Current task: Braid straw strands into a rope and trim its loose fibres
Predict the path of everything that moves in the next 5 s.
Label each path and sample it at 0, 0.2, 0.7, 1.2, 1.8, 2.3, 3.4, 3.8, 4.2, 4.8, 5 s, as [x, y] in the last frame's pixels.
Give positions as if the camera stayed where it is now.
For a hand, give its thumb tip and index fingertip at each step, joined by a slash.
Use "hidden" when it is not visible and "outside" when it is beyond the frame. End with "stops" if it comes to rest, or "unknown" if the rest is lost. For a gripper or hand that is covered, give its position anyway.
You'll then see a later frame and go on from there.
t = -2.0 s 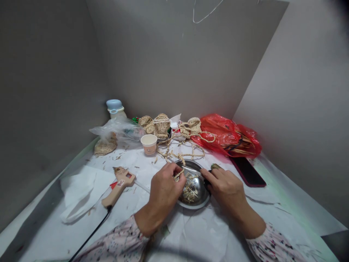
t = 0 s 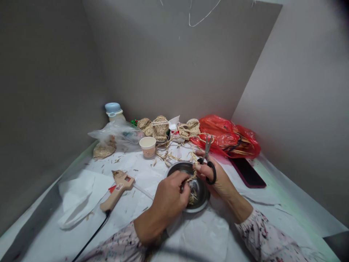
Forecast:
black-handled scissors: [207, 160] [209, 160] [203, 163] [218, 155] [220, 156] [211, 164] [207, 181] [208, 183] stops
braided straw rope: [194, 173] [195, 171] [191, 167] [196, 171] [193, 172] [189, 168] [190, 168] [191, 169] [191, 170] stops
left hand: [187, 185]/[194, 183] [192, 177]/[195, 178] [189, 184]/[193, 185] [191, 176]/[188, 177] [195, 184]/[196, 179] [190, 178]/[189, 173] [187, 180]/[188, 176] [187, 181]/[188, 178] [189, 177]/[188, 178] [190, 178]/[190, 180] [190, 179]/[189, 180]
right hand: [197, 166]/[197, 155] [199, 166]/[199, 153] [193, 168]/[195, 158] [204, 159]/[208, 151] [206, 161]/[209, 151] [205, 173]/[204, 161] [223, 190]/[213, 186] [223, 192]/[214, 190] [223, 191]/[215, 193] [220, 193]/[213, 194] [220, 193]/[213, 195]

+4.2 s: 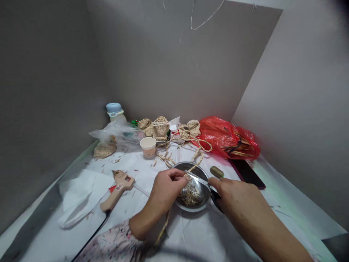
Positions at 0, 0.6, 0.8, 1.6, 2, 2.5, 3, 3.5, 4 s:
right hand: [222, 192]/[214, 194] [219, 194]/[212, 195] [219, 194]/[212, 195] [215, 197]/[207, 194] [217, 194]/[209, 193] [227, 194]/[218, 189] [224, 192]/[218, 192] [226, 194]/[217, 190] [227, 194]/[218, 194]

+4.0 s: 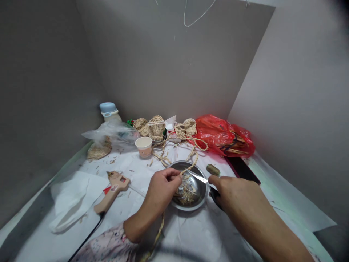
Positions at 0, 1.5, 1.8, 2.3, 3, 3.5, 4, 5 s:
black-handled scissors: [206, 181] [207, 181] [207, 181] [207, 180] [205, 179] [205, 180] [206, 180] [206, 162]
left hand: [183, 177]/[183, 178] [182, 176]/[185, 174] [182, 176]/[185, 175] [180, 172]/[183, 179] [181, 172]/[184, 179] [180, 173]/[186, 178] [179, 172]/[183, 180] [185, 185]/[189, 181]
right hand: [221, 192]/[213, 192] [220, 190]/[213, 189] [222, 190]/[214, 191] [224, 191]/[214, 184] [220, 188]/[213, 187] [220, 189]/[213, 189] [221, 191]/[212, 186] [193, 168]/[195, 159]

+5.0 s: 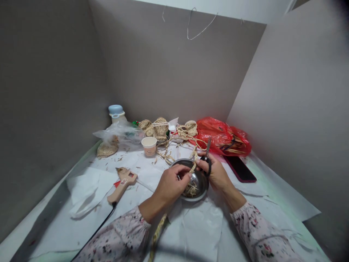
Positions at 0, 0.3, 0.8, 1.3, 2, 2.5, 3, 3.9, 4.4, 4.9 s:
black-handled scissors: [207, 156] [205, 162] [201, 177] [204, 169] [202, 171] [202, 172] [202, 172] [202, 171] [203, 172] [206, 168]
braided straw rope: [193, 168] [190, 166] [185, 165] [190, 164] stops
left hand: [189, 175]/[192, 173] [187, 172]/[189, 171] [182, 171]/[184, 172] [185, 169]/[189, 170] stops
right hand: [196, 161]/[198, 155] [195, 165]/[197, 160] [211, 184]/[201, 175] [216, 171]/[205, 167] [210, 171]/[202, 168] [210, 171]/[203, 169] [212, 171]/[205, 170] [213, 170]/[205, 170] [214, 171]/[206, 171] [216, 171]/[208, 167]

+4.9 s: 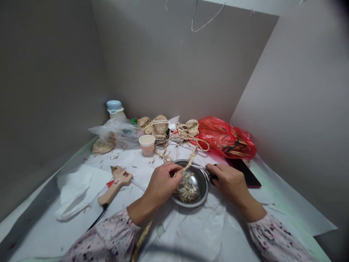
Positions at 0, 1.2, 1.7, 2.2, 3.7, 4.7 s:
black-handled scissors: [206, 171] [205, 172] [204, 172] [211, 168] [218, 159] [215, 160]
braided straw rope: [187, 167] [187, 166] [187, 166] [187, 167] [198, 173] [195, 172]
left hand: [180, 173]/[185, 173] [178, 172]/[183, 171] [178, 172]/[183, 171] [179, 172]/[183, 171] [191, 186]/[194, 180] [196, 181]/[196, 188]
right hand: [218, 175]/[208, 170] [215, 177]/[206, 170] [217, 178]/[206, 172] [208, 173]/[206, 165] [207, 158]/[209, 156] [201, 165]/[206, 159]

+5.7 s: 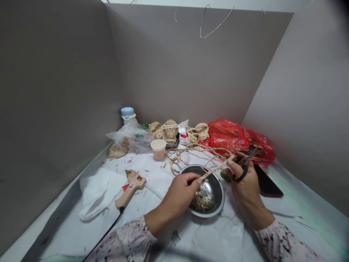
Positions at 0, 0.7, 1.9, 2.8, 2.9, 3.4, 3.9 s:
black-handled scissors: [245, 161] [236, 161] [218, 179] stops
braided straw rope: [212, 171] [197, 172] [196, 166] [195, 169] stops
left hand: [202, 181]/[206, 185] [198, 180]/[202, 176] [194, 171]/[196, 172] [195, 172]/[197, 173] [195, 173]/[198, 174] stops
right hand: [230, 161]/[236, 154] [222, 162]/[227, 157] [228, 187]/[218, 180] [228, 189]/[215, 185] [229, 189]/[216, 185] [231, 190]/[221, 186] [232, 190]/[222, 185]

